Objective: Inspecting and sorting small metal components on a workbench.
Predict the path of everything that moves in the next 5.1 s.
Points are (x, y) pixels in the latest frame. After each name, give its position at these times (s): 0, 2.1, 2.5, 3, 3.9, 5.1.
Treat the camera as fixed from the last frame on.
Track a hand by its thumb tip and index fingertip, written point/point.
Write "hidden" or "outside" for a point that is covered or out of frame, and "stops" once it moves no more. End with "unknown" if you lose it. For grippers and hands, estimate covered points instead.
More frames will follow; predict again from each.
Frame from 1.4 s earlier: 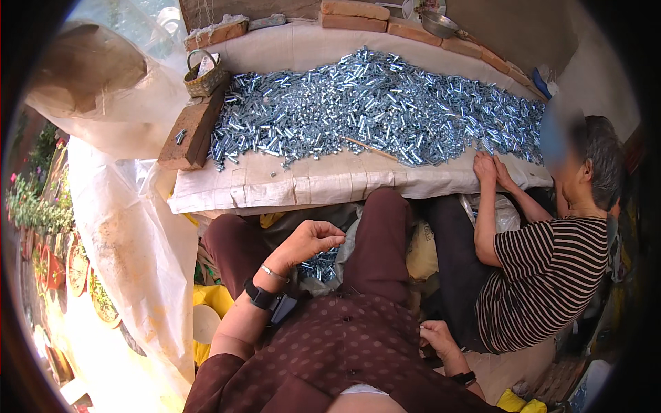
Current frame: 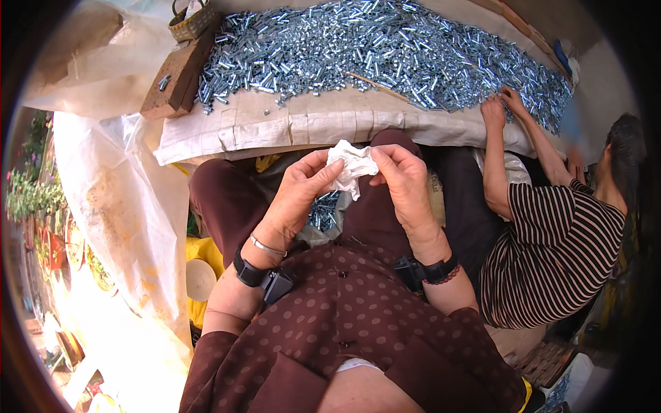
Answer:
crumpled white tissue: (351, 165) hidden (408, 255) (446, 240) hidden (343, 150)
left hand: (340, 164)/(345, 154) (378, 210)/(320, 190) (430, 264)/(444, 244) (456, 214)/(474, 213) (414, 284)/(428, 306) (335, 151)/(340, 134)
right hand: (376, 152)/(367, 155) (511, 249)/(504, 183) (505, 226)/(494, 173) (496, 209)/(484, 173) (506, 196)/(499, 177) (368, 151)/(364, 142)

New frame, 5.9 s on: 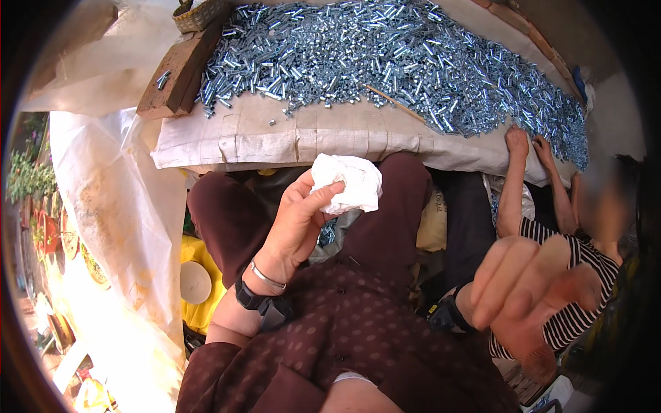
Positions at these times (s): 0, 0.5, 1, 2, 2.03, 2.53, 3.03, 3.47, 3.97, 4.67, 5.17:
crumpled white tissue: (348, 183) (391, 313) (456, 383) (365, 376) (366, 375) (399, 363) (358, 371) (382, 365) (411, 357) (406, 354) (394, 346)
left hand: (340, 184)/(345, 170) (367, 312)/(379, 276) (301, 395)/(346, 404) outside outside outside outside/(414, 404) (378, 390)/(375, 376) outside (352, 378)/(364, 370) (391, 384)/(403, 411)

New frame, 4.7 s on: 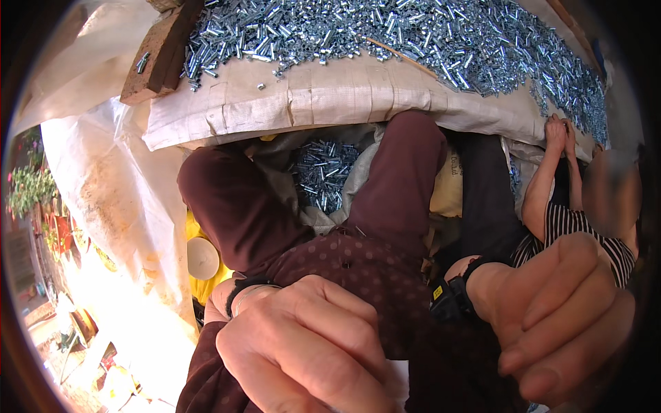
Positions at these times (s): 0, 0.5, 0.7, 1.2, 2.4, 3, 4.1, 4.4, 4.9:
crumpled white tissue: (397, 380) (373, 391) (347, 375) (326, 178) (336, 172) (329, 190) (303, 402) (332, 394) (239, 407)
left hand: (327, 405)/(345, 393) outside (307, 412)/outside (320, 172)/(328, 146) (322, 161)/(329, 142) (310, 178)/(317, 146) outside outside outside
right hand: (578, 377)/(537, 392) (579, 289)/(548, 316) (542, 323)/(524, 344) unknown

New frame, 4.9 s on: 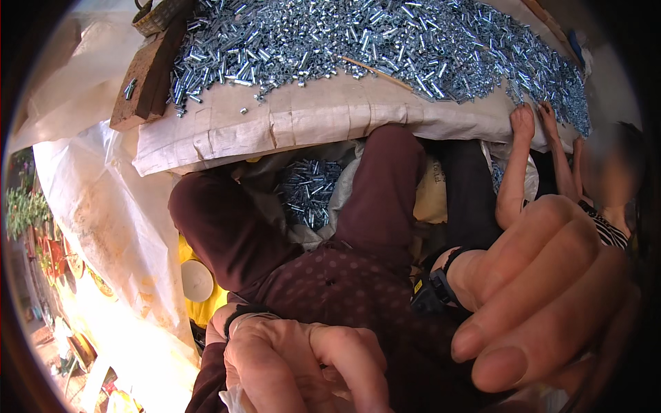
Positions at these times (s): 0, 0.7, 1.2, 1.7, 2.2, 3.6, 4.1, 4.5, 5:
crumpled white tissue: (236, 400) (249, 395) (260, 391) (293, 243) (307, 195) hidden (286, 400) (307, 387) (364, 382)
left hand: outside outside (219, 399)/outside (256, 235)/(303, 221) (277, 171)/(321, 160) outside outside (292, 400)/(327, 411) outside
right hand: (493, 325)/(493, 318) (492, 335)/(492, 330) (468, 327)/(475, 323) unknown

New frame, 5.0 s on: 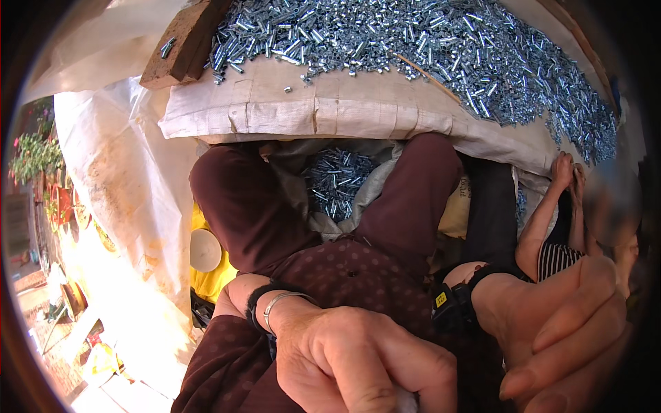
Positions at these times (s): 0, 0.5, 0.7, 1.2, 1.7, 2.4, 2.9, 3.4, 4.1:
crumpled white tissue: (405, 400) (375, 196) (371, 191) (373, 199) (369, 205) (400, 218) (424, 286) hidden hidden
left hand: outside (360, 193)/(380, 165) (363, 177)/(376, 149) (366, 185)/(379, 167) (366, 193)/(378, 171) (395, 214)/(399, 197) (383, 213)/(392, 205) (389, 226)/(398, 220) (396, 232)/(405, 226)
right hand: (591, 264)/(569, 295) (593, 273)/(575, 312) (588, 319)/(571, 345) (582, 335)/(580, 358) unknown

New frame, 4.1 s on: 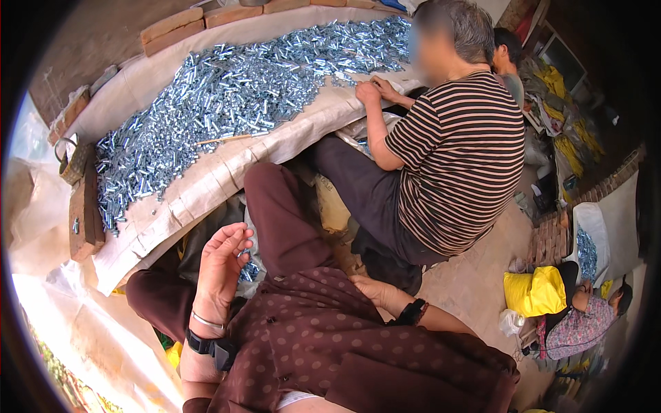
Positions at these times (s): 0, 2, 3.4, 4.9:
left hand: (238, 231)/(243, 225) (230, 166)/(231, 144) (166, 187)/(146, 178) (158, 206)/(156, 201)
right hand: (343, 286)/(329, 287) (191, 173)/(189, 176) (213, 157)/(219, 148) (188, 178)/(192, 173)

